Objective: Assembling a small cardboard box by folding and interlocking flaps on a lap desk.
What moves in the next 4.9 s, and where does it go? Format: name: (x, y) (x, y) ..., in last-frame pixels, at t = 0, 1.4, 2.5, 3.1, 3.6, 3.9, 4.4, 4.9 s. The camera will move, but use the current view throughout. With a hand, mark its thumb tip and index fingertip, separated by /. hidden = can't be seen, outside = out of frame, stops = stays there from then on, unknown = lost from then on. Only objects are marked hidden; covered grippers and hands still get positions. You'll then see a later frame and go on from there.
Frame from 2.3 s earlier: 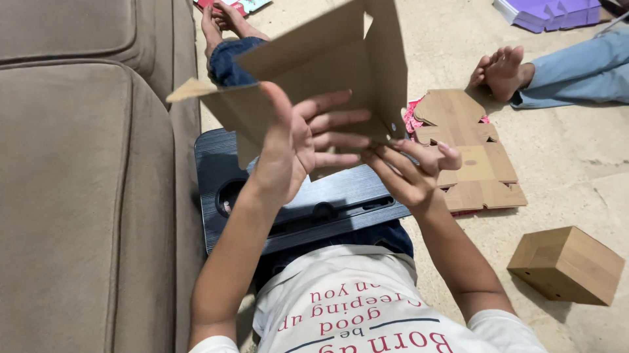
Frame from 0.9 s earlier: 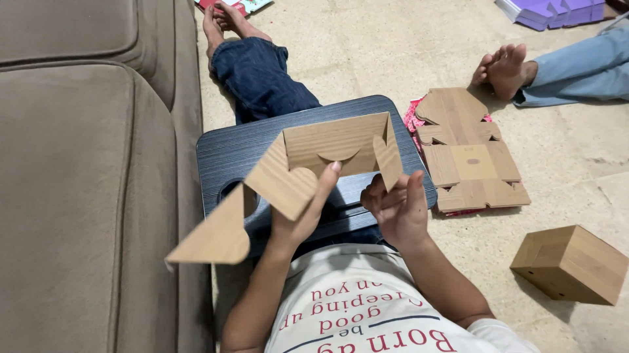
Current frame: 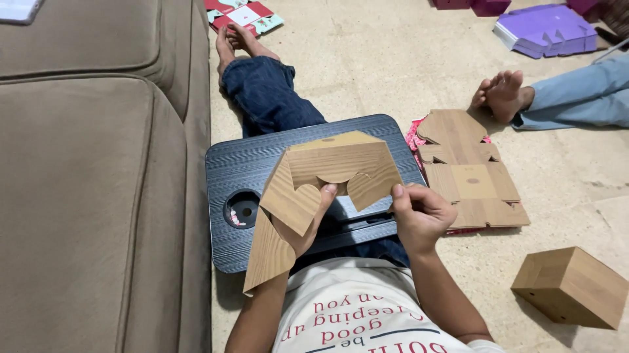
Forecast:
wood-patterned cardboard box: (326, 176) (326, 174) (335, 175) (325, 178) (313, 166) (322, 163) (341, 172) (342, 173)
left hand: (348, 177)/(307, 154) (355, 184)/(336, 173) (365, 191)/(340, 181) (349, 201)/(336, 181) (340, 213)/(336, 202) (324, 202)/(331, 196) (304, 206)/(302, 194) (306, 206)/(301, 206)
right hand: (396, 184)/(395, 196) (383, 184)/(378, 195) (366, 192)/(362, 196) (374, 189)/(374, 213) (333, 217)/(329, 236) (325, 239)/(336, 255) (374, 206)/(376, 184) (385, 205)/(378, 195)

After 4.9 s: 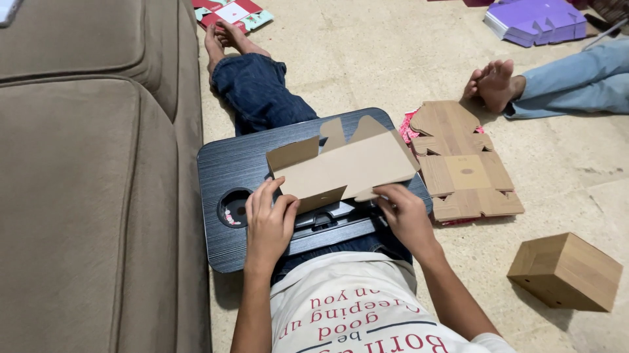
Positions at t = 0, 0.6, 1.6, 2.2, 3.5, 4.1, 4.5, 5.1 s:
wood-patterned cardboard box: (334, 169) (325, 190) (332, 188) (330, 190) (325, 186) (330, 157) stops
left hand: (299, 203)/(294, 203) (285, 185)/(283, 188) (306, 182)/(294, 189) (305, 184)/(293, 190) (310, 189)/(296, 193) (311, 193)/(306, 183) (311, 201)/(316, 187) (310, 200)/(313, 189)
right hand: (379, 199)/(371, 190) (378, 183)/(378, 163) (353, 178)/(366, 162) (348, 182)/(358, 163) (338, 195)/(335, 183) (338, 179)/(335, 174) (331, 193)/(324, 185) (327, 195)/(320, 185)

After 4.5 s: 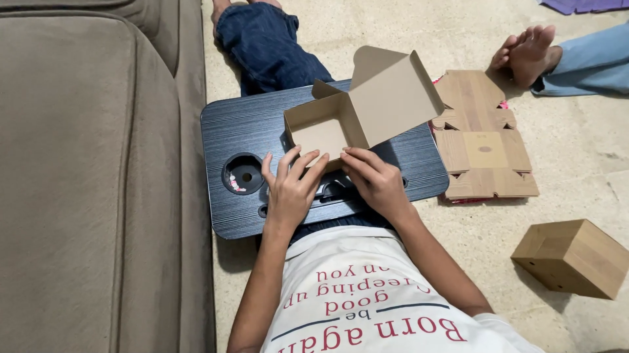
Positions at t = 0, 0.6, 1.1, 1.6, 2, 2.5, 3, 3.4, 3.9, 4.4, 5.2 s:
wood-patterned cardboard box: (344, 123) (343, 123) (342, 123) (341, 122) (341, 121) (341, 122) (362, 104) (343, 115) (365, 128) (349, 135) (357, 143)
left hand: (322, 173)/(329, 158) (321, 172)/(326, 160) (325, 171)/(324, 154) (324, 171)/(314, 152) (318, 173)/(308, 153) (324, 160)/(312, 144) (319, 118)/(337, 109) (306, 134)/(326, 106) (343, 149)/(356, 120) (339, 172)/(327, 143) (343, 184)/(326, 149)
right hand: (345, 165)/(339, 157) (341, 168)/(334, 157) (335, 171)/(330, 154) (336, 174)/(333, 151) (339, 175)/(334, 150) (339, 168)/(332, 149) (349, 156)/(346, 149) (355, 152)/(357, 143) (376, 160)/(368, 162) (424, 168)/(375, 190) (392, 171)/(399, 184)

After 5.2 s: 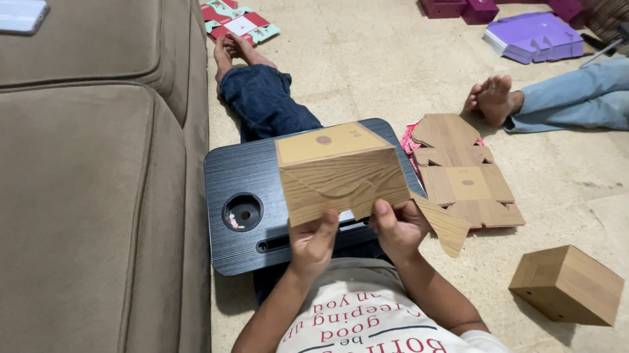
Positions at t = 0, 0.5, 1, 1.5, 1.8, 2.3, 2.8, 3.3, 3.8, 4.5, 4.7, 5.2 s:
wood-patterned cardboard box: (344, 176) (346, 171) (348, 177) (345, 172) (337, 168) (337, 167) (342, 177) (311, 181) (313, 176) (315, 181) stops
left hand: (333, 215)/(316, 183) (342, 202)/(335, 174) (332, 207)/(334, 185) (330, 195)/(336, 181) (322, 190)/(334, 184) (328, 179)/(337, 176) (310, 215)/(289, 197) (280, 169)/(264, 149) (278, 155)/(276, 142) (279, 170)/(278, 154) stops
right hand: (378, 201)/(385, 213) (374, 196)/(375, 204) (362, 207)/(360, 197) (360, 205)/(360, 194) (354, 204)/(359, 191) (344, 186)/(352, 180) (316, 175)/(328, 173) (326, 176)/(331, 175) (347, 138)/(337, 126) (351, 163)/(343, 148) stops

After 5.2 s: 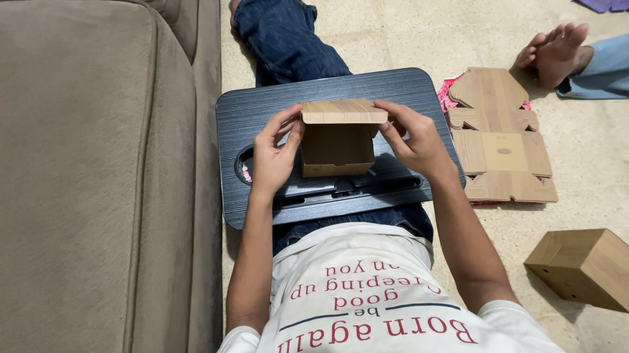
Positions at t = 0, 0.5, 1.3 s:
left hand: (300, 123)/(299, 104) (298, 123)/(301, 106) (302, 150)/(305, 131)
right hand: (383, 122)/(377, 105) (383, 124)/(376, 105) (380, 147)/(372, 126)

